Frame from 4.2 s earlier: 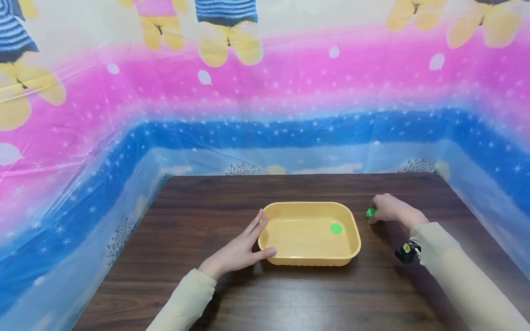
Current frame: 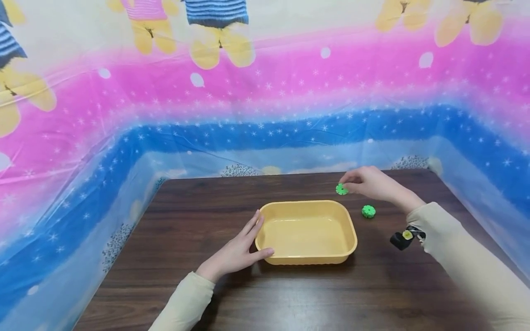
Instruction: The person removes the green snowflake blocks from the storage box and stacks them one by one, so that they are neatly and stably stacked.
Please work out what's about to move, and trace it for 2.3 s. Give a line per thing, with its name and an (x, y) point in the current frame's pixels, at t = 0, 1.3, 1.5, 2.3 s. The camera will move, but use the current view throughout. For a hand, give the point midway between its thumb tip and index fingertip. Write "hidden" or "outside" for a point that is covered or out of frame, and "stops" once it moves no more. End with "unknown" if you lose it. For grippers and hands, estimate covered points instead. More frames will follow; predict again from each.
green snowflake block: (342, 189) (370, 206) stops
right hand: (333, 185) (363, 201) (362, 200) (359, 205)

